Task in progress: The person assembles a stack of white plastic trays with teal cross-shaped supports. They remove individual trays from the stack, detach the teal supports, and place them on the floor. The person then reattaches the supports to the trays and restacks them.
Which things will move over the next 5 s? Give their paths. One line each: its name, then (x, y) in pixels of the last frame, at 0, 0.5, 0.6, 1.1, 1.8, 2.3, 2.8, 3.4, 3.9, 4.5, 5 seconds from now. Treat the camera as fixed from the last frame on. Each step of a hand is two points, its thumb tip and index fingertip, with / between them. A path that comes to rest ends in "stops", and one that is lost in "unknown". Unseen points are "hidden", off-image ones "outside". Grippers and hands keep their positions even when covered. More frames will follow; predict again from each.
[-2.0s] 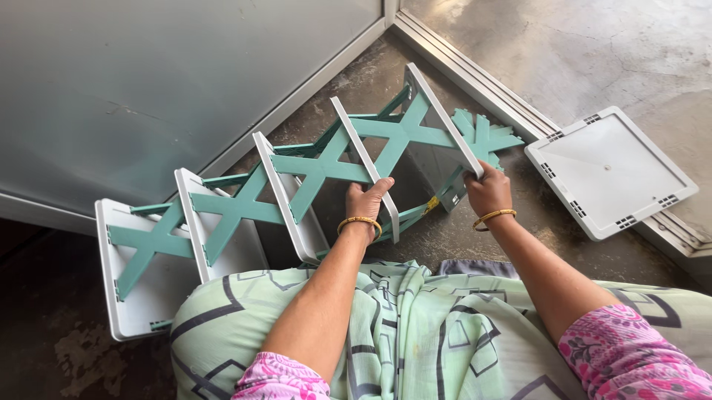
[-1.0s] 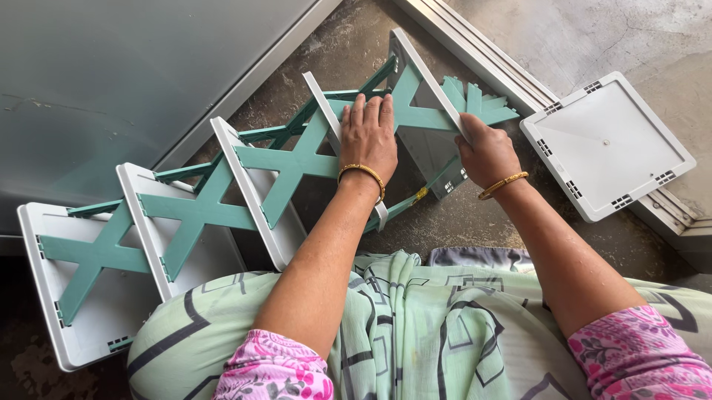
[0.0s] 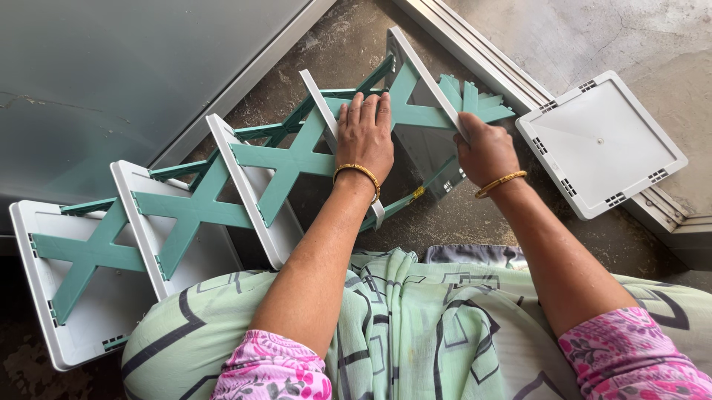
white plastic tray: (425, 113) (424, 110) (426, 115) (426, 113) (428, 109) (426, 105) (432, 103) (431, 103) (453, 109) (443, 114) (434, 101)
teal cross-shaped support: (363, 90) (362, 87) (364, 91) (363, 89) (368, 87) (367, 89) (369, 88) (368, 87) (370, 91) (372, 96) (373, 77)
left hand: (379, 125)/(382, 92) (379, 125)/(382, 93) (379, 125)/(382, 92) (380, 125)/(383, 92) (382, 124)/(384, 89) (442, 137)/(434, 99) (441, 133)/(438, 99) (436, 135)/(439, 101) (438, 137)/(441, 103) (348, 94)/(309, 60) (353, 102)/(331, 112)
right hand: (458, 134)/(458, 127) (456, 137)/(458, 124) (458, 133)/(459, 127) (459, 133)/(462, 131) (461, 132)/(463, 131) (459, 136)/(466, 130) (460, 136)/(463, 124) (457, 134)/(461, 124) (491, 123)/(495, 116) (461, 134)/(475, 134) (460, 129)/(468, 135)

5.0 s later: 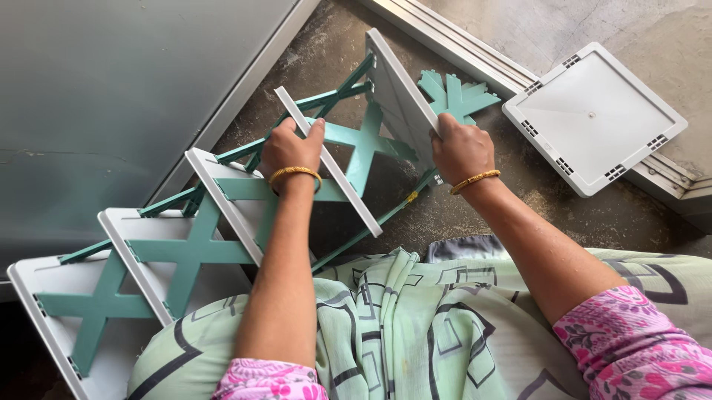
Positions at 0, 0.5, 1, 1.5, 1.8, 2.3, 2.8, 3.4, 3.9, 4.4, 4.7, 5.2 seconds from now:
white and teal tray rack: (228, 228) (226, 213) (254, 222) (249, 225) (249, 221) (241, 226) (229, 237) (219, 240) (275, 219) (295, 193) stops
white plastic tray: (405, 107) (413, 90) (426, 109) (410, 113) (410, 114) (406, 125) (399, 125) (396, 132) (463, 137) (442, 117) (430, 105) (434, 105)
teal cross-shaped support: (339, 93) (327, 69) (377, 105) (373, 116) (372, 116) (370, 129) (363, 135) (356, 138) (392, 111) (409, 120) (398, 126) (396, 116)
left hand: (323, 122)/(304, 133) (372, 156)/(327, 142) (399, 208)/(372, 200) (373, 171)/(345, 183) (374, 186)/(321, 147) (372, 159)/(348, 118) (416, 156)/(401, 119) (415, 150)/(404, 120) (436, 115)/(427, 98) (444, 129)/(444, 103) (438, 141)/(442, 114) (433, 130)/(434, 103)
right hand: (434, 130)/(444, 134) (451, 149)/(455, 141) (445, 165)/(455, 161) (441, 133)/(447, 116) (444, 135)/(450, 129) (436, 144)/(441, 131) (431, 152)/(433, 137) (432, 152)/(432, 136) (463, 143)/(462, 128) unknown

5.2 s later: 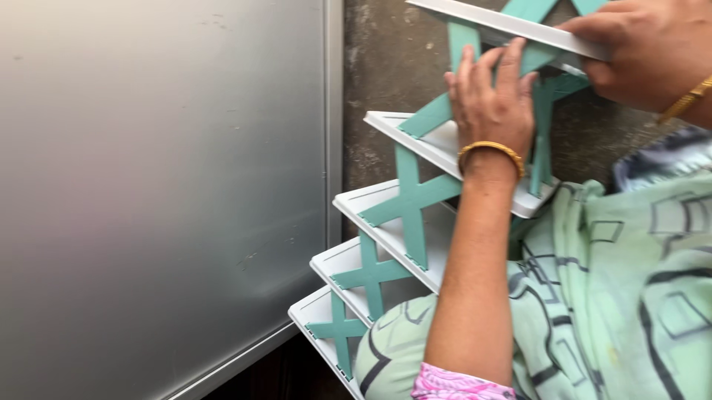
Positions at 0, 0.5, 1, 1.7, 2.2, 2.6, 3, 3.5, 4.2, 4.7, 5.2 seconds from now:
white and teal tray rack: (395, 233) (372, 240) (349, 237) (369, 241) (367, 241) (366, 251) (365, 249) (365, 255) (366, 249) stops
white plastic tray: (523, 31) (524, 42) (503, 58) (479, 37) (485, 60) (442, 42) (454, 65) (462, 17) outside outside outside
teal cross-shaped support: (471, 89) (470, 86) (458, 70) (472, 60) (473, 54) (463, 58) (463, 56) (461, 64) stops
left hand: (537, 76)/(521, 39) (540, 85)/(527, 43) (521, 89)/(512, 47) (535, 77)/(503, 42) (532, 74)/(498, 40) (528, 73)/(483, 43) (526, 70)/(482, 43) (527, 81)/(483, 51) (533, 79)/(511, 31) (600, 73)/(616, 29) (590, 75)/outside
right hand: (595, 58)/(574, 34) (591, 60)/(588, 47) (578, 68)/(567, 50) (581, 51)/(564, 32) (574, 48)/(556, 25) (569, 46)/(530, 25) (561, 51)/(531, 21) outside outside outside outside

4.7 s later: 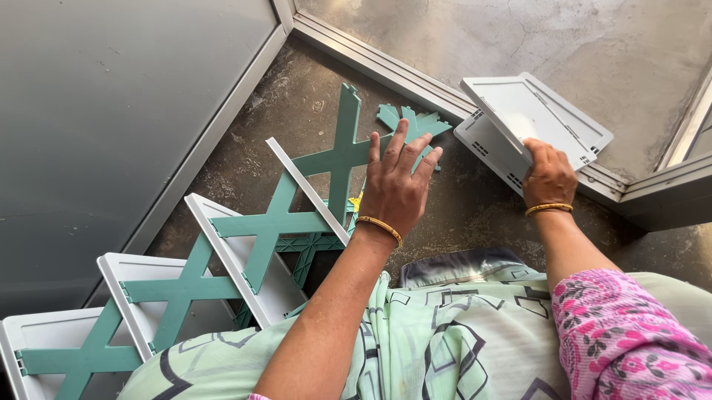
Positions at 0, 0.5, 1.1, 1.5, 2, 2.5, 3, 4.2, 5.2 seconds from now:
white and teal tray rack: (211, 272) (211, 272) (211, 272) (217, 263) (220, 265) (225, 263) (228, 269) (218, 269) (216, 269)
white plastic tray: (525, 120) (536, 125) (548, 136) stops
teal cross-shaped support: (343, 157) (343, 157) (343, 157) (343, 157) (373, 149) (374, 170) (368, 154) (363, 164) (359, 158)
left hand: (427, 171)/(437, 150) (422, 173)/(447, 137) (387, 182)/(380, 140) (340, 192)/(311, 161) (360, 198)/(331, 161) (371, 203)/(337, 157) (368, 206)/(335, 158) (375, 220)/(332, 156) (374, 217)/(332, 153)
right hand: (538, 156)/(530, 147) (514, 196)/(534, 158) (494, 157)/(511, 134) (400, 177)/(397, 166) (375, 159)/(376, 164) (387, 170)/(382, 178) (387, 158)/(386, 159) (379, 164)/(373, 170) (378, 162)/(374, 167)

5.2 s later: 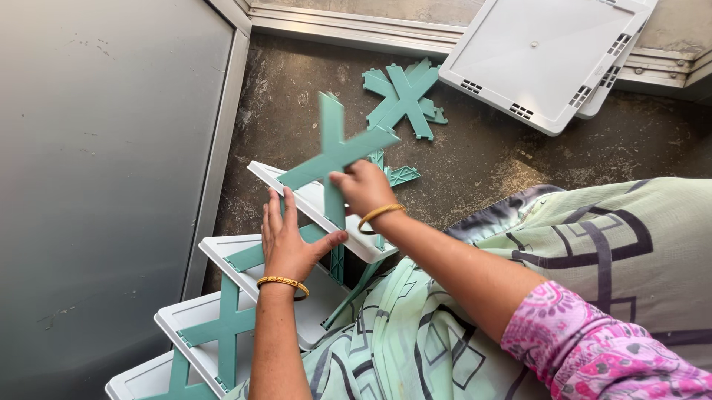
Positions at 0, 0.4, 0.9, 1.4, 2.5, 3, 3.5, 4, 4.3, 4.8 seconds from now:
teal cross-shaped support: (334, 158) (309, 166) (309, 166) (342, 171) (308, 165) (340, 169) (321, 150) (317, 149) (315, 153) (296, 158)
right hand: (331, 177)/(333, 180) (322, 188)/(330, 178) (320, 187)/(329, 180) (338, 185)/(336, 195) (318, 199)/(321, 178) (334, 191)/(334, 191) (324, 185)/(327, 171) (321, 187)/(325, 171) (320, 189)/(323, 175) (314, 192)/(319, 174)

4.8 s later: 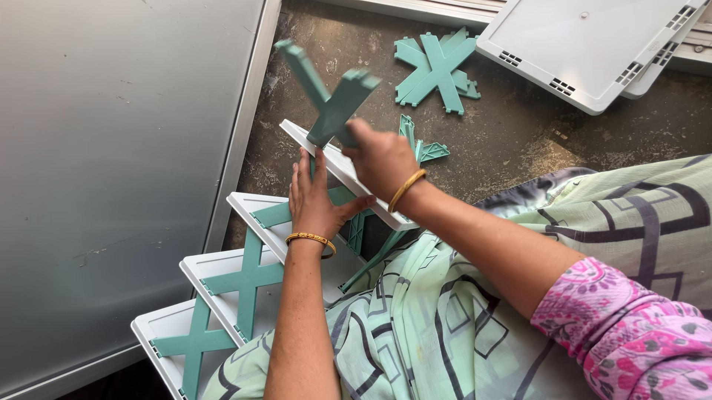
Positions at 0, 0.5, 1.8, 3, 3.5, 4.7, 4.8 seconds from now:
white and teal tray rack: (261, 263) (260, 265) (288, 260) (267, 257) (264, 263) (248, 276) (250, 275)
teal cross-shaped support: (332, 113) (370, 130) (385, 125) (365, 118) (367, 109) (353, 106) (339, 106)
right hand: (348, 149)/(354, 130) (364, 148)/(362, 150) (376, 154)/(382, 152) (359, 141)/(362, 140) (361, 135)/(364, 135) (350, 134)/(354, 133) (338, 140)/(346, 132)

